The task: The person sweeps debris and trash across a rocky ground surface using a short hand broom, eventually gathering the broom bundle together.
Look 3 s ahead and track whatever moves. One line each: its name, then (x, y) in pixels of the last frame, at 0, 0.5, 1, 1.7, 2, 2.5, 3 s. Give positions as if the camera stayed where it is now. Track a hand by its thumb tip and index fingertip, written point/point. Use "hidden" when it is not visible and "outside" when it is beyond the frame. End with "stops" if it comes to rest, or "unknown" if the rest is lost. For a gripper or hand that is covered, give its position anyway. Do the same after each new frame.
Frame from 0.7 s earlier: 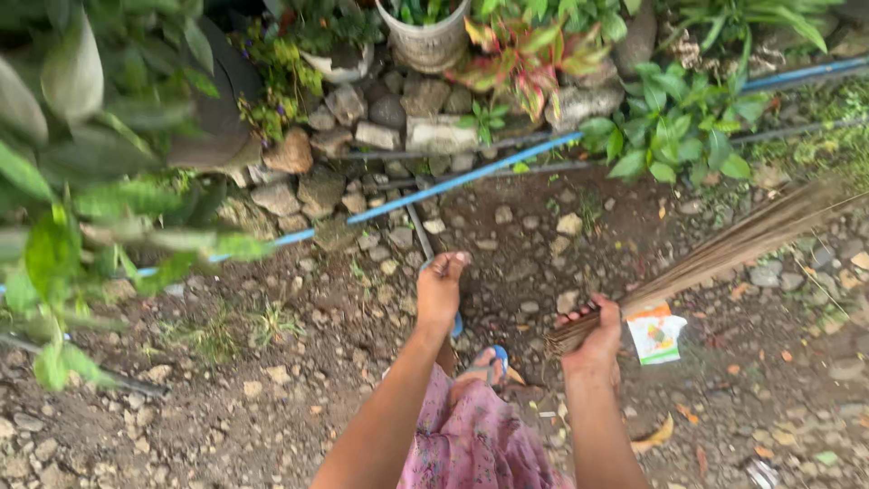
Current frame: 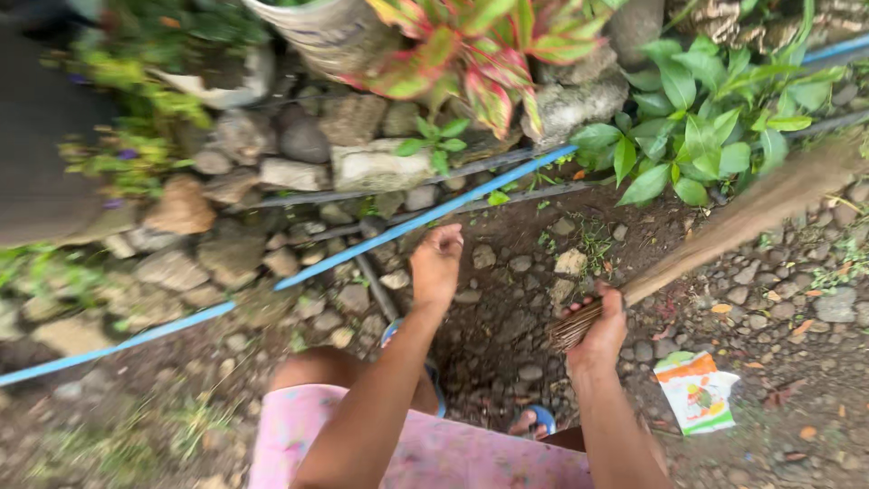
short stick broom: (693, 255) (619, 247) (623, 257) (636, 257) stops
left hand: (456, 240)/(456, 227) (491, 195)/(493, 191) (502, 187)/(502, 182) (526, 179)/(533, 168) (529, 176)/(537, 167) (536, 173)/(539, 171) (568, 175)/(588, 167)
right hand: (611, 290)/(598, 284) (534, 265)/(529, 267) (536, 276)/(531, 275) stops

